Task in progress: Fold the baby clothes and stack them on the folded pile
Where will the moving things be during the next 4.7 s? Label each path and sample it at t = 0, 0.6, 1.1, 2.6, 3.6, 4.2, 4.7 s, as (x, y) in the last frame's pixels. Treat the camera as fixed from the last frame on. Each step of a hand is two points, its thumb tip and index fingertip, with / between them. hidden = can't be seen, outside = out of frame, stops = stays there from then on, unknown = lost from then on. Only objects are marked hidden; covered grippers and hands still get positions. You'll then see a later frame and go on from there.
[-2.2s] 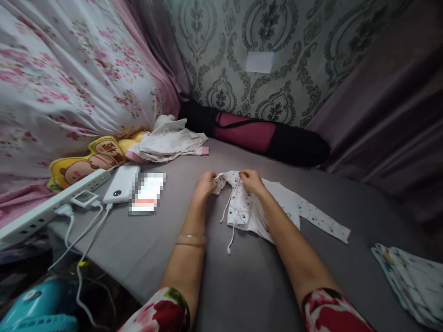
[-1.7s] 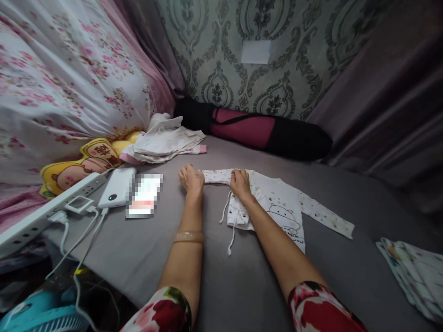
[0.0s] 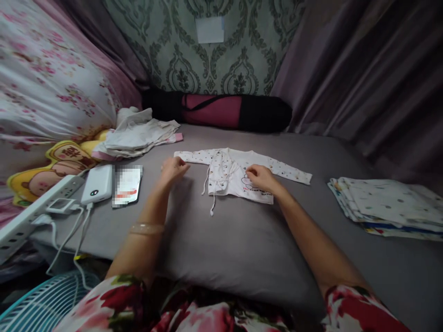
left hand: (188, 165)/(185, 168) (211, 192)/(207, 194) (206, 191)/(210, 188) (222, 182)/(222, 182) (247, 202)/(247, 205) (210, 194)/(212, 195) (228, 160)/(237, 158)
right hand: (248, 174)/(245, 175) (270, 202)/(268, 194) (273, 202)/(268, 195) (237, 183)/(236, 179) (239, 172)/(235, 172) (232, 184)/(231, 188) (241, 160)/(238, 159)

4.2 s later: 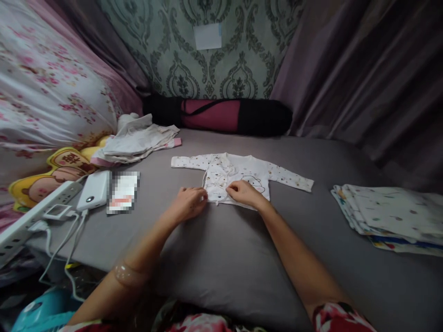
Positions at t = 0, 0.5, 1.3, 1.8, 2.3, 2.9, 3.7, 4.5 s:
left hand: (205, 201)/(207, 202) (226, 165)/(235, 163) (230, 164)/(235, 157) (227, 160)/(236, 157) (237, 181)/(239, 182) (238, 197)/(234, 198) (231, 193)/(228, 189) unknown
right hand: (228, 191)/(227, 195) (239, 166)/(235, 164) (239, 166)/(239, 162) (232, 174)/(236, 166) (257, 156)/(253, 157) (253, 157)/(254, 157) (228, 153)/(230, 153) (217, 193)/(222, 180)

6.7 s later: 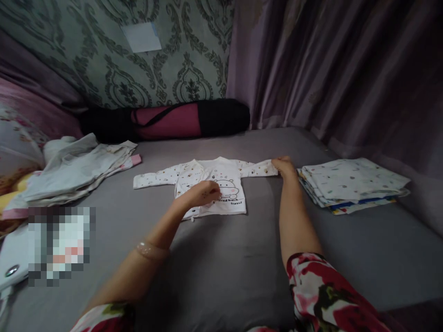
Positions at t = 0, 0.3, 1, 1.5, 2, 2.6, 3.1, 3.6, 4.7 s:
left hand: (219, 194)/(218, 198) (235, 170)/(237, 164) (246, 182)/(240, 162) (236, 176)/(230, 159) unknown
right hand: (272, 163)/(269, 163) (271, 157)/(271, 158) (268, 146)/(266, 146) (241, 146)/(239, 144) (220, 156)/(217, 152) (237, 155)/(232, 153) (219, 171)/(219, 163) (228, 168)/(231, 161) (224, 172)/(226, 163)

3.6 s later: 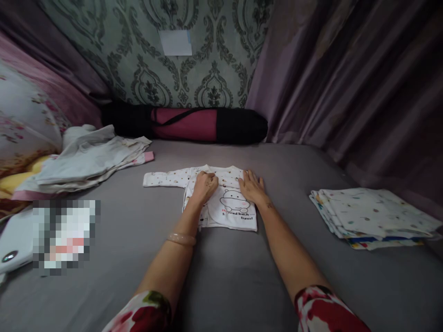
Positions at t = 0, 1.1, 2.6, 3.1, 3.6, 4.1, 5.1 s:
right hand: (240, 179)/(243, 171) (235, 183)/(238, 173) (187, 180)/(189, 170) (171, 179)/(182, 169) (170, 181)/(180, 170) (156, 184)/(157, 174) (212, 160)/(206, 162)

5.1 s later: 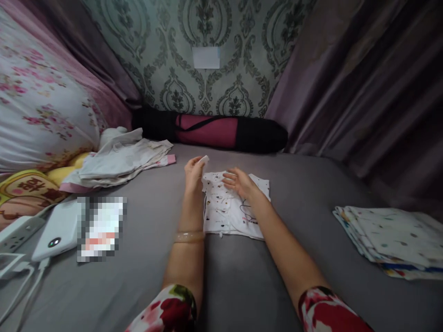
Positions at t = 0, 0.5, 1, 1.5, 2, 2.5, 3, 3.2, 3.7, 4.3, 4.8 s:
left hand: (205, 161)/(202, 158) (232, 161)/(231, 160) (219, 185)/(221, 173) (221, 187)/(221, 176) (233, 181)/(233, 175) (230, 183)/(226, 175) (224, 184)/(218, 174) (224, 182)/(218, 172) (228, 185)/(225, 174) (234, 190)/(235, 180) (226, 226)/(230, 210)
right hand: (234, 168)/(226, 169) (247, 170)/(236, 174) (245, 181)/(242, 180) (251, 185)/(249, 184) (232, 189)/(230, 179) (235, 187)/(237, 178) (235, 186)/(238, 178) (241, 183)/(245, 175) (248, 187)/(251, 177) (237, 192)/(235, 181) (248, 226)/(242, 209)

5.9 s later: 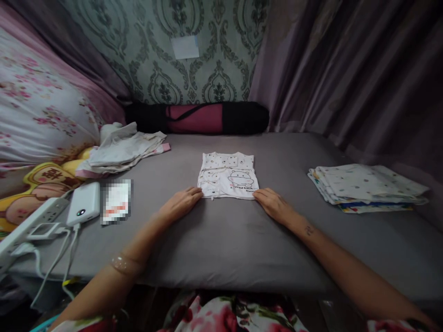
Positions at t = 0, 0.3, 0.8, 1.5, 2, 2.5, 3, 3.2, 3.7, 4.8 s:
white printed baby shirt: (228, 175) (227, 176) (228, 172) (228, 162) stops
left hand: (199, 199)/(204, 199) (200, 197)/(206, 196) (202, 183)/(204, 181) (205, 156)/(207, 152) (208, 153)/(207, 154) (204, 155)/(204, 157) (225, 160)/(226, 153) (223, 160)/(223, 154) (212, 160)/(211, 155) (225, 163)/(224, 157)
right hand: (258, 198)/(251, 200) (260, 198)/(250, 194) (258, 185)/(252, 185) (251, 156)/(249, 153) (250, 155)/(251, 155) (253, 155)/(253, 158) (227, 161)/(225, 153) (226, 162)/(224, 155) (233, 163)/(233, 155) (227, 163)/(227, 156)

